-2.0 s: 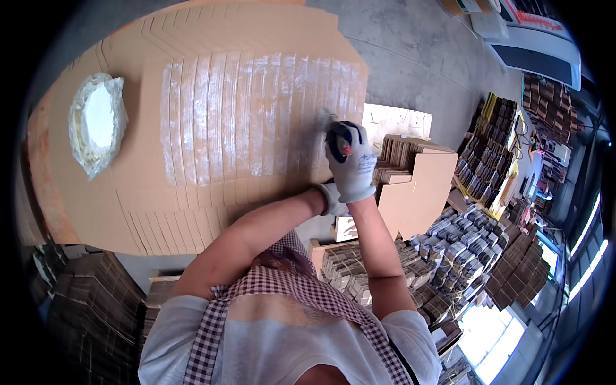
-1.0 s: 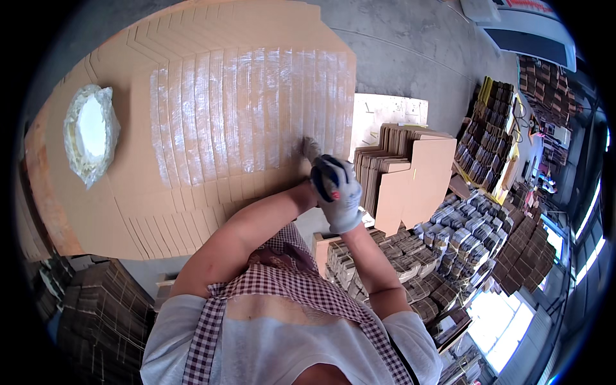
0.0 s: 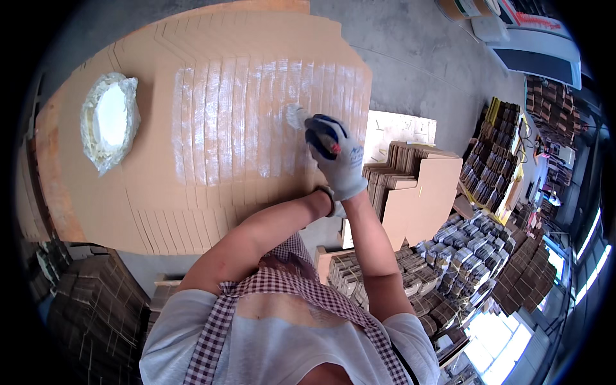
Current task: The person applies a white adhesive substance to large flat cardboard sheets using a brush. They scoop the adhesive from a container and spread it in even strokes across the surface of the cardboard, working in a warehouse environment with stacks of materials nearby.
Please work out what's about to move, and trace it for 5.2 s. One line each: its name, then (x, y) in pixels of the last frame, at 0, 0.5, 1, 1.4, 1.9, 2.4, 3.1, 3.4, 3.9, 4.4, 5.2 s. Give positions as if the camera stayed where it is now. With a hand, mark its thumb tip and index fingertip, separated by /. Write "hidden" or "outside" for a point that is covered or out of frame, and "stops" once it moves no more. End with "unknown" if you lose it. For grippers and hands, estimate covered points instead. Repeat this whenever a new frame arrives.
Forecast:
glue brush: (310, 128) (358, 117) (403, 227) (322, 201) (185, 260) (188, 349) (148, 298) (71, 255) hidden hidden hidden
plastic-lined bowl of white glue: (110, 120) (110, 120) (110, 120) (110, 120) (110, 120) (126, 90) (58, 158) (38, 181) hidden hidden hidden
left hand: (360, 209)/(369, 196) (360, 211)/(371, 198) (285, 248)/(299, 231) (148, 202)/(149, 187) (96, 174)/(105, 160) (111, 102)/(122, 97) (62, 164)/(67, 151) (48, 183)/(51, 175) (40, 139)/(42, 134) (38, 147)/(39, 144) (60, 230)/(60, 216)
right hand: (312, 144)/(313, 124) (358, 128)/(371, 114) (376, 182)/(387, 166) (335, 158)/(344, 146) (241, 192)/(240, 170) (243, 250)/(248, 230) (212, 261)/(211, 237) (111, 225)/(111, 206) (43, 138)/(45, 125) (69, 86)/(65, 90) (75, 229)/(81, 226)

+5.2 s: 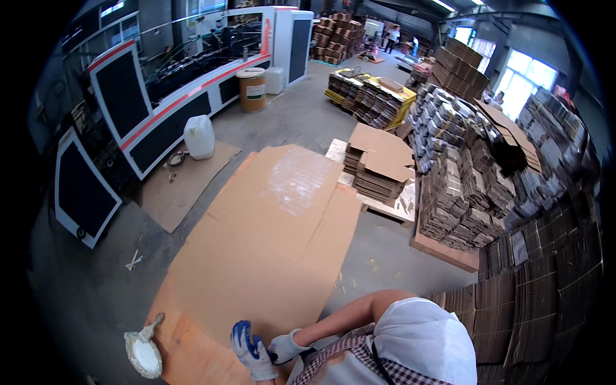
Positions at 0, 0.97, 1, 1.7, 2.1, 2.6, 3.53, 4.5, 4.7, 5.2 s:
bunch of flat die-cut cardboard sheets: (508, 130) (508, 130) (508, 130) (508, 130) (508, 127) (511, 131) (510, 129) (408, 141) (374, 189) (276, 294)
left hand: (257, 338)/(248, 326) (429, 222)/(427, 217) (425, 217)/(421, 212) (469, 133)/(469, 142) (481, 113)/(482, 123) (488, 112)/(490, 118) (495, 122)/(494, 121) (419, 190)/(411, 184) (402, 257)/(391, 254) (336, 362)/(318, 357)
right hand: (270, 360)/(274, 359) (513, 197)/(508, 186) (512, 191)/(507, 180) (512, 153)/(509, 154) (519, 147)/(514, 144) (521, 143)/(516, 141) (525, 151)/(522, 151) (447, 136)/(436, 138) (411, 171)/(402, 173) (328, 266)/(320, 269)

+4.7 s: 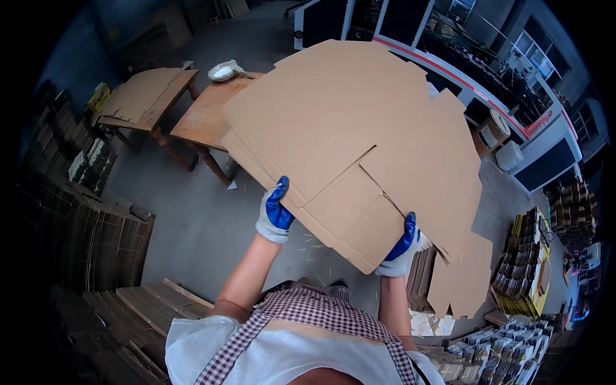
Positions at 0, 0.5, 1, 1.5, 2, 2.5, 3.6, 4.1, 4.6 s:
glue brush: (241, 70) (241, 70) (241, 70) (241, 70) (241, 70) (241, 70) (243, 73) (178, 88) (165, 98)
plastic-lined bowl of white glue: (222, 72) (222, 72) (222, 72) (222, 72) (222, 72) (222, 72) (221, 77) (161, 102) (150, 115)
bunch of flat die-cut cardboard sheets: (354, 144) (267, 111) (277, 128) (275, 128) (264, 116) (252, 111) (230, 111) stops
left hand: (283, 187)/(288, 175) (210, 164)/(218, 157) (213, 171)/(222, 168) (212, 165)/(224, 168) (219, 149)/(218, 158) (213, 98)/(219, 102) (210, 82)/(210, 83) (150, 112)/(154, 112) (143, 129)/(138, 130)
right hand: (407, 218)/(402, 209) (292, 152)/(290, 150) (281, 162)/(278, 162) (277, 158)/(274, 162) (275, 161)/(273, 168) (288, 154)/(287, 158) (248, 75)/(249, 73) (183, 87)/(179, 84) (170, 102)/(169, 93)

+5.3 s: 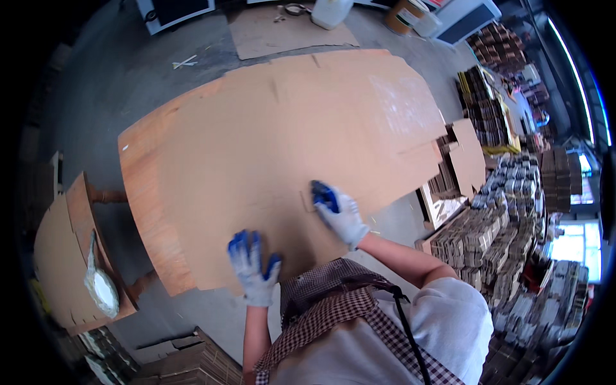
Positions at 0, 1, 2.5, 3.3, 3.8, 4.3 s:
bunch of flat die-cut cardboard sheets: (265, 173) (286, 163) (314, 143) (322, 130) (317, 134) (312, 130)
left hand: (277, 257)/(257, 233) (384, 185)/(391, 179) (396, 182)/(402, 183) (388, 136)/(392, 124) (342, 75)/(339, 72) (342, 72)/(341, 68)
right hand: (317, 203)/(317, 185) (391, 175)/(387, 172) (387, 178)/(380, 175) (391, 168)/(385, 163) (396, 170)/(387, 165) (382, 168)/(377, 161)

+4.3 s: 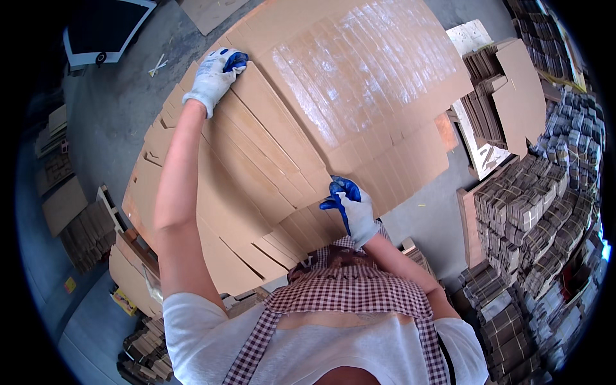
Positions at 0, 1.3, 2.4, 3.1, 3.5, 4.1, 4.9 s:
bunch of flat die-cut cardboard sheets: (231, 173) (237, 178) (222, 186) (221, 189) (216, 186) (226, 182) (228, 178)
left hand: (240, 66)/(240, 57) (260, 58)/(262, 45) (191, 66)/(188, 64) (180, 86)/(183, 77) (181, 86)/(184, 71) (186, 79)/(193, 57) (194, 70)/(203, 47)
right hand: (335, 192)/(331, 177) (338, 184)/(344, 167) (326, 194)/(321, 179) (327, 195)/(323, 182) (327, 195)/(323, 181) (329, 199)/(325, 174) (328, 198)/(325, 175)

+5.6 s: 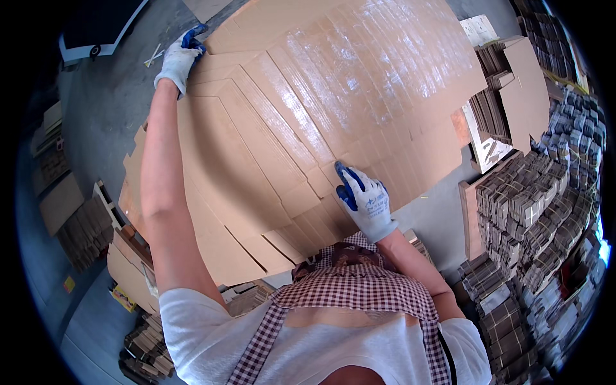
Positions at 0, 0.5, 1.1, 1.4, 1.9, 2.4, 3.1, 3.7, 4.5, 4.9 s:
bunch of flat die-cut cardboard sheets: (236, 168) (236, 168) (235, 172) (239, 177) (236, 181) (230, 184) (227, 185) (234, 184) (233, 181) (231, 176)
left hand: (195, 54)/(205, 30) (200, 52)/(207, 30) (233, 83)/(237, 65) (245, 80)/(248, 60) (230, 80)/(227, 60) (211, 82)/(215, 69) (216, 85)/(217, 70) (238, 78)/(240, 60) (234, 65)/(241, 45) (244, 59)/(254, 36)
right hand: (342, 190)/(341, 167) (342, 188)/(342, 164) (343, 189)/(343, 166) (357, 198)/(363, 179) (342, 207)/(342, 192) (335, 203)/(339, 178) (329, 186)/(325, 178) (342, 194)/(339, 185) (335, 192)/(333, 183) (328, 193)/(330, 181)

